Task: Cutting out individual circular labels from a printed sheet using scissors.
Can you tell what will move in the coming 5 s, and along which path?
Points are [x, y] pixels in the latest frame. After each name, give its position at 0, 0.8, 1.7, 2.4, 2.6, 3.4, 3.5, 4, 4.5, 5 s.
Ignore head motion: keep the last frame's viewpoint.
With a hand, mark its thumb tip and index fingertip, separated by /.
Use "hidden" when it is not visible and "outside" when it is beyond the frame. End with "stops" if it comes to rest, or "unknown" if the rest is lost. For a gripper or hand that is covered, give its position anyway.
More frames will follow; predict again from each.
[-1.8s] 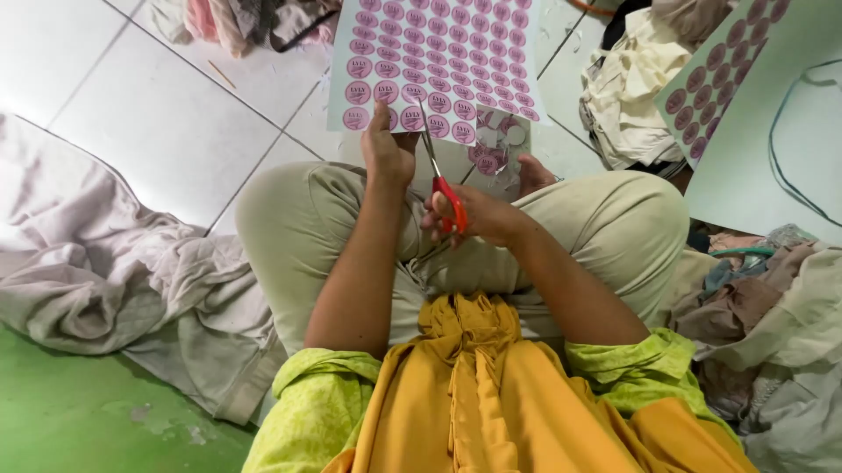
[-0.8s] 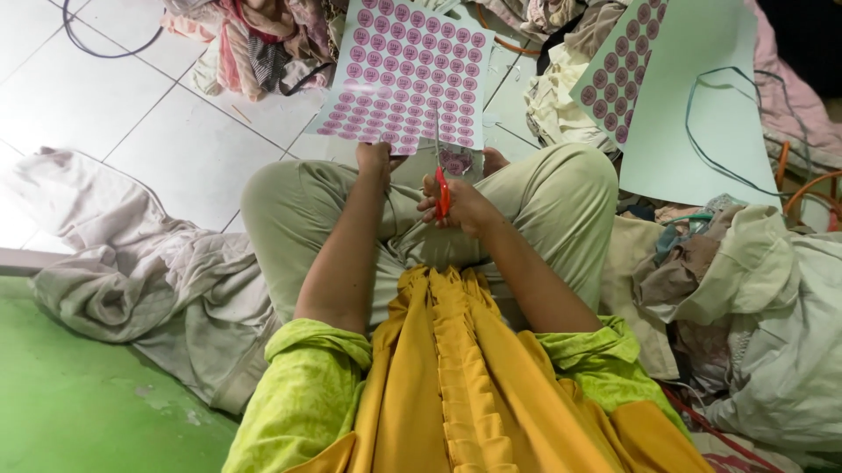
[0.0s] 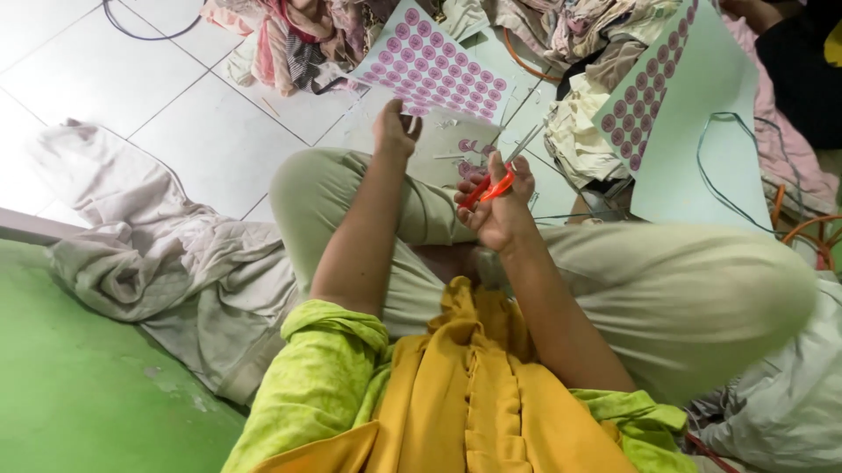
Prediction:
red-handled scissors: [507, 169] [508, 128] [508, 127] [513, 125] [506, 125] [463, 180] [458, 180] [444, 170] [446, 148] [444, 145]
large sheet of pink round labels: [432, 68] [426, 59] [442, 52] [447, 54] [460, 65] [468, 75] [460, 76] [457, 79] [451, 83] [444, 76]
left hand: [400, 101]/[397, 105] [376, 111]/[374, 103] [394, 98]/[394, 100] [400, 115]/[392, 108] [404, 119]/[399, 103] [390, 116]/[383, 116] [390, 116]/[381, 115] [399, 117]/[392, 118] [388, 123]/[384, 124] [386, 115]/[380, 117]
right hand: [507, 143]/[480, 174] [488, 119]/[499, 124] [480, 123]/[500, 122] [491, 122]/[498, 133] [484, 142]/[496, 138] [453, 192]/[457, 205] [449, 186]/[451, 204] [439, 168]/[437, 198] [440, 142]/[439, 178] [442, 136]/[440, 173]

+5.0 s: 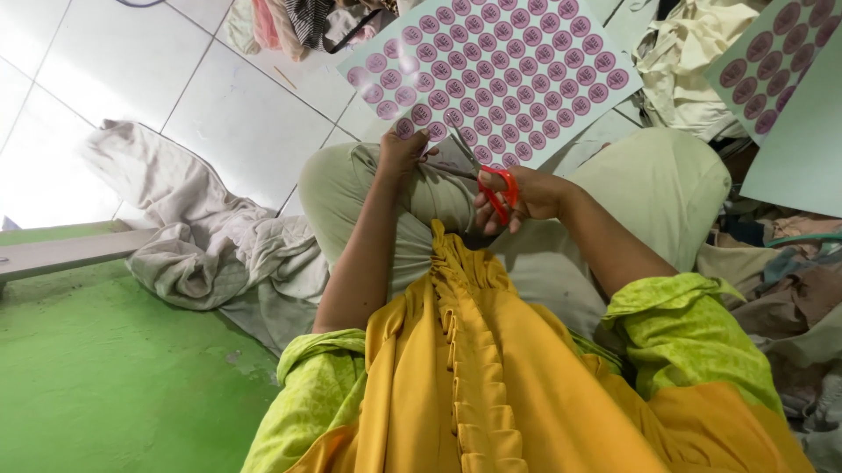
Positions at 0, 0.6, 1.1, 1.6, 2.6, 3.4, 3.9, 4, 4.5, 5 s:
red-handled scissors: [483, 175] [485, 167] [483, 169] [487, 162] [485, 162] [487, 164] [485, 165] [483, 165] [483, 157] [481, 146]
large sheet of pink round labels: [489, 71] [504, 72] [499, 68] [498, 65] [496, 64] [494, 66] [492, 67] [492, 67] [488, 59] [482, 50]
right hand: [478, 169]/[482, 204] [476, 176]/[484, 199] [478, 186]/[493, 197] [480, 171]/[486, 194] [479, 176]/[489, 190] [480, 179]/[495, 191] [479, 180]/[490, 192] [474, 181]/[485, 193] [476, 176]/[491, 190] [475, 161]/[488, 175]

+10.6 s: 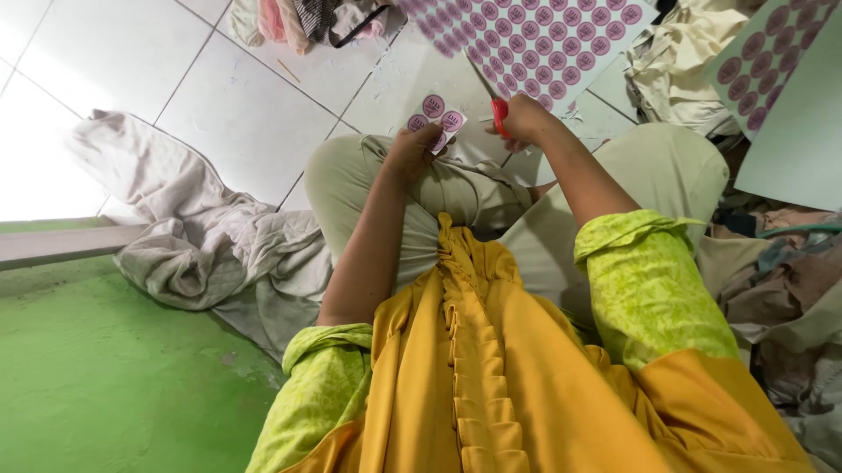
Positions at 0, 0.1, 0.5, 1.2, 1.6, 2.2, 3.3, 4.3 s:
red-handled scissors: [497, 102] [502, 90] [503, 99] [493, 123] [518, 129] [541, 137] [563, 99] [504, 74]
large sheet of pink round labels: [533, 29] [552, 28] [510, 33] [485, 40] stops
small cut piece of pink labels: [434, 122] [433, 123] [436, 124] [454, 133] [464, 151] [485, 171] [513, 130] [485, 124]
left hand: [443, 126]/[435, 134] [438, 129]/[438, 129] [444, 132]/[444, 132] [466, 145]/[457, 146] [480, 158]/[471, 163] [501, 186]/[495, 179] [506, 139]/[502, 146] [492, 113]/[489, 121]
right hand: [487, 129]/[501, 137] [490, 118]/[501, 124] [522, 118]/[535, 118] [488, 150]/[491, 146] [499, 155]/[504, 158] [513, 167]/[522, 161] [542, 130]/[553, 132] [491, 105]/[517, 93]

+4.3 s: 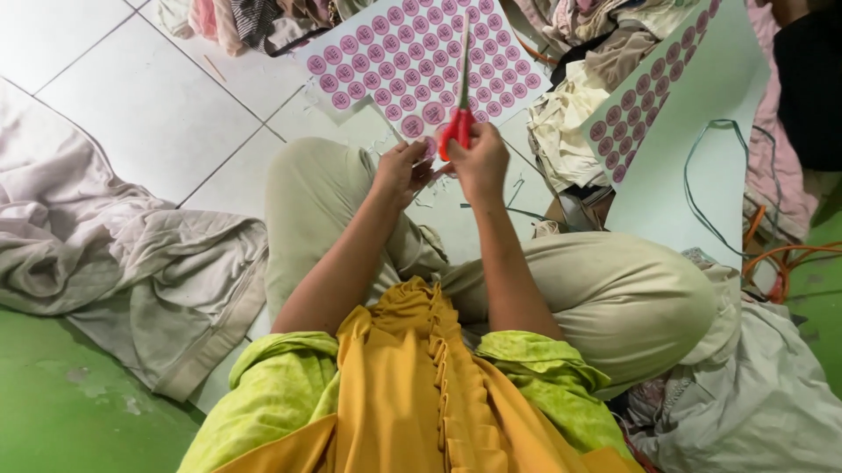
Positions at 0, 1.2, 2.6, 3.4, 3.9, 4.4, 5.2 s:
red-handled scissors: [462, 110] [450, 173] [443, 159] stops
small cut piece of pink labels: [426, 148] [424, 89] [432, 98] [434, 99] [434, 99] [433, 99] [441, 111]
left hand: [428, 141]/[423, 147] [421, 100]/[412, 115] [424, 106]/[424, 119] [426, 107]/[426, 119] [426, 109]/[425, 121] [425, 108]/[425, 122] [433, 119]/[427, 127]
right hand: [447, 134]/[466, 130] [443, 193]/[442, 190] [435, 181]/[432, 178] [438, 183]/[435, 183] [436, 183]/[434, 184] [438, 181]/[436, 186] [437, 175]/[433, 181]

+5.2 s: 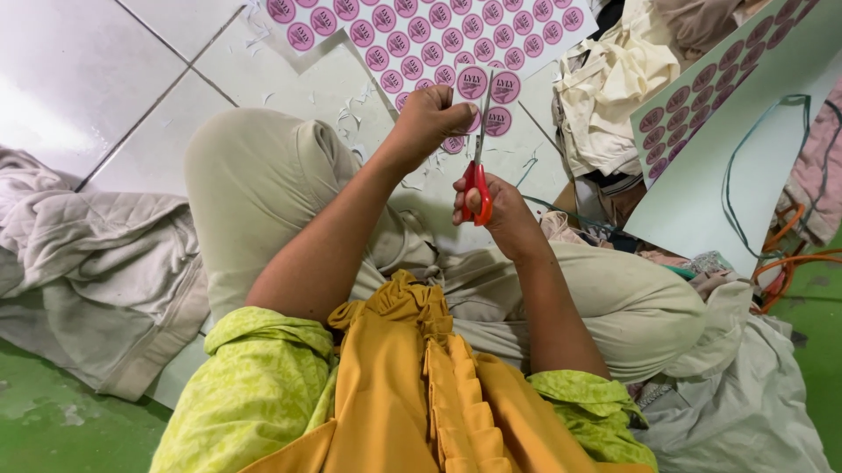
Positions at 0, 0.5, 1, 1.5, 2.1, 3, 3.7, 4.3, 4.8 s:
red-handled scissors: [476, 162] [485, 152] [486, 151] [486, 152] [515, 144] [525, 145] [483, 171] [486, 155] [488, 155]
small cut piece of pink labels: [484, 101] [494, 110] [496, 108] [493, 106] [445, 76] [470, 100] [474, 68] [495, 88] [498, 93]
left hand: [471, 108]/[463, 119] [481, 117]/[460, 125] [481, 116]/[463, 124] [480, 114]/[466, 123] [452, 91]/[452, 92] [457, 118]/[462, 105] [453, 74]/[453, 86] [476, 95]/[473, 103] [478, 98]/[473, 110]
right hand: [467, 189]/[458, 187] [474, 179]/[464, 176] [471, 177]/[466, 177] [471, 174]/[468, 182] [510, 158]/[490, 166] [513, 154]/[494, 165] [462, 194]/[467, 189] [472, 180]/[464, 175] [474, 179]/[467, 175]

